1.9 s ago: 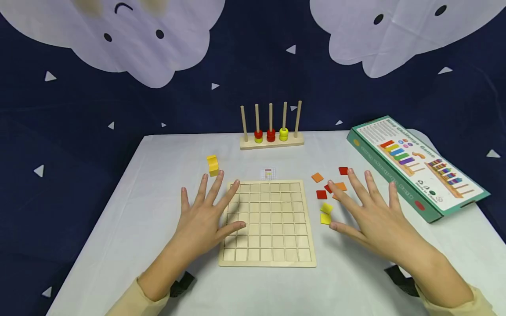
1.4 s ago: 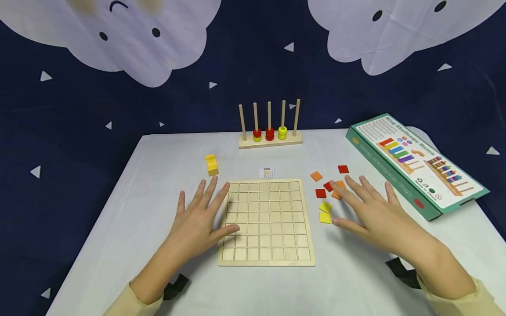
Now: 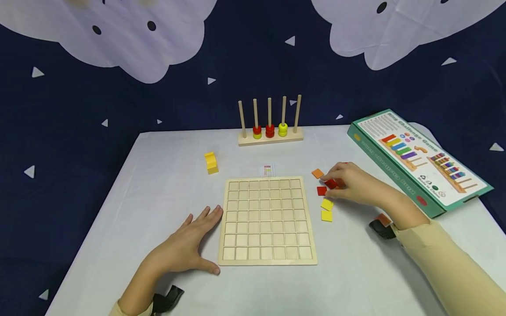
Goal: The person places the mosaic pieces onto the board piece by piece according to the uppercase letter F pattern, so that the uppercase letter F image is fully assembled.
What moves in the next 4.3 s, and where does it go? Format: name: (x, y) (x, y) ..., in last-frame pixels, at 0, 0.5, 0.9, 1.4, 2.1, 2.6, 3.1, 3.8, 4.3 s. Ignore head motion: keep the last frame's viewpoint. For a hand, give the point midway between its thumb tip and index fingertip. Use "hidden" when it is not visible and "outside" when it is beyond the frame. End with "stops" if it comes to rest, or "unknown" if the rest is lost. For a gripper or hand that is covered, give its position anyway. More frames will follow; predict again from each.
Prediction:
red square mosaic tile: (322, 190) (321, 190) (320, 189) (318, 188) (294, 187) (277, 187) (262, 189) (254, 192) (255, 193)
right hand: (324, 190) (322, 191) (321, 191) (322, 191) (298, 190) (281, 190) (266, 191) (258, 196) (258, 197)

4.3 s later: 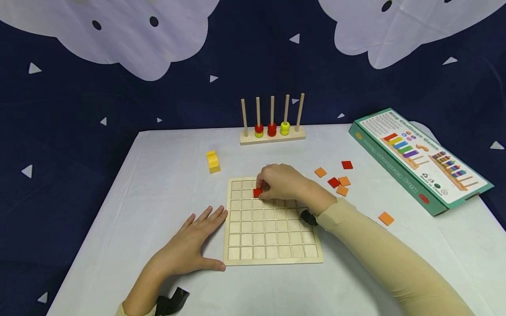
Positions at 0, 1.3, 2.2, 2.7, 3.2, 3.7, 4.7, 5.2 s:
red square mosaic tile: (334, 183) (334, 183) (334, 183) (334, 183) (330, 181) (329, 179) (317, 176) (302, 178)
right hand: (261, 196) (282, 180) (329, 174) (335, 183) (333, 183) (332, 183) (322, 180) (307, 181)

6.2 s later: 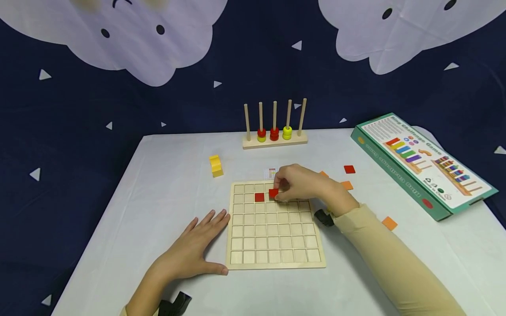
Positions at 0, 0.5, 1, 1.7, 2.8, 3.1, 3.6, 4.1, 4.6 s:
right hand: (279, 195) (276, 199) (275, 199) (274, 200) (331, 165) (343, 167) (348, 169) stops

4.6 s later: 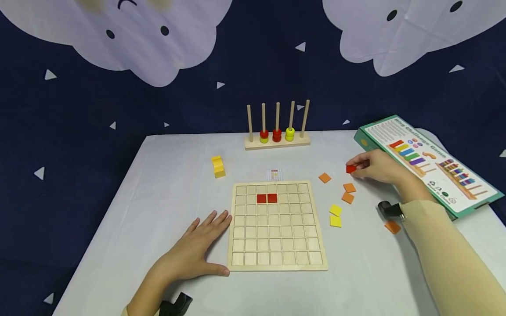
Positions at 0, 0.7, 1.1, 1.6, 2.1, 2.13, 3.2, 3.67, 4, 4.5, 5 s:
red square mosaic tile: (351, 169) (339, 167) (320, 171) (299, 181) (286, 191) (286, 192) (283, 197) stops
right hand: (351, 170) (340, 170) (320, 173) (299, 183) (288, 195) (287, 195) (282, 200) (284, 199) (290, 194) (313, 180) (342, 184)

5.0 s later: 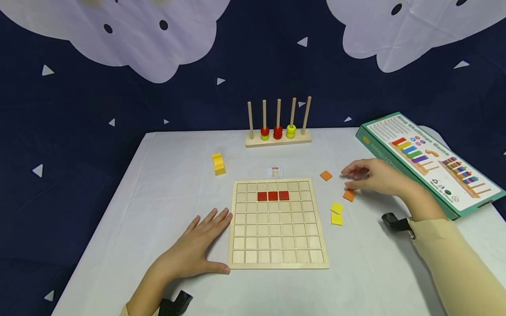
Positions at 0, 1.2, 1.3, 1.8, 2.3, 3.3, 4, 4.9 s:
orange square mosaic tile: (350, 185) (349, 182) (350, 182) (348, 182) (338, 182) (279, 200) (263, 206) (263, 207)
right hand: (344, 182) (350, 184) (351, 184) (351, 185) (340, 184) (281, 202) (265, 208) (266, 205)

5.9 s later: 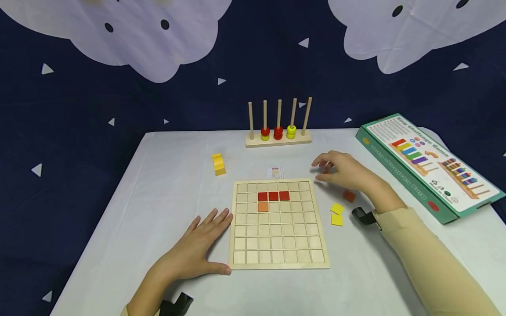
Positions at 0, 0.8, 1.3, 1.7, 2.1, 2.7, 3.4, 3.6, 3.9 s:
orange square mosaic tile: (326, 176) (326, 176) (326, 176) (326, 176) (325, 175) (323, 174) (300, 186) (294, 192) (280, 206)
right hand: (315, 173) (324, 178) (325, 178) (325, 178) (324, 177) (322, 176) (300, 189) (294, 196) (280, 209)

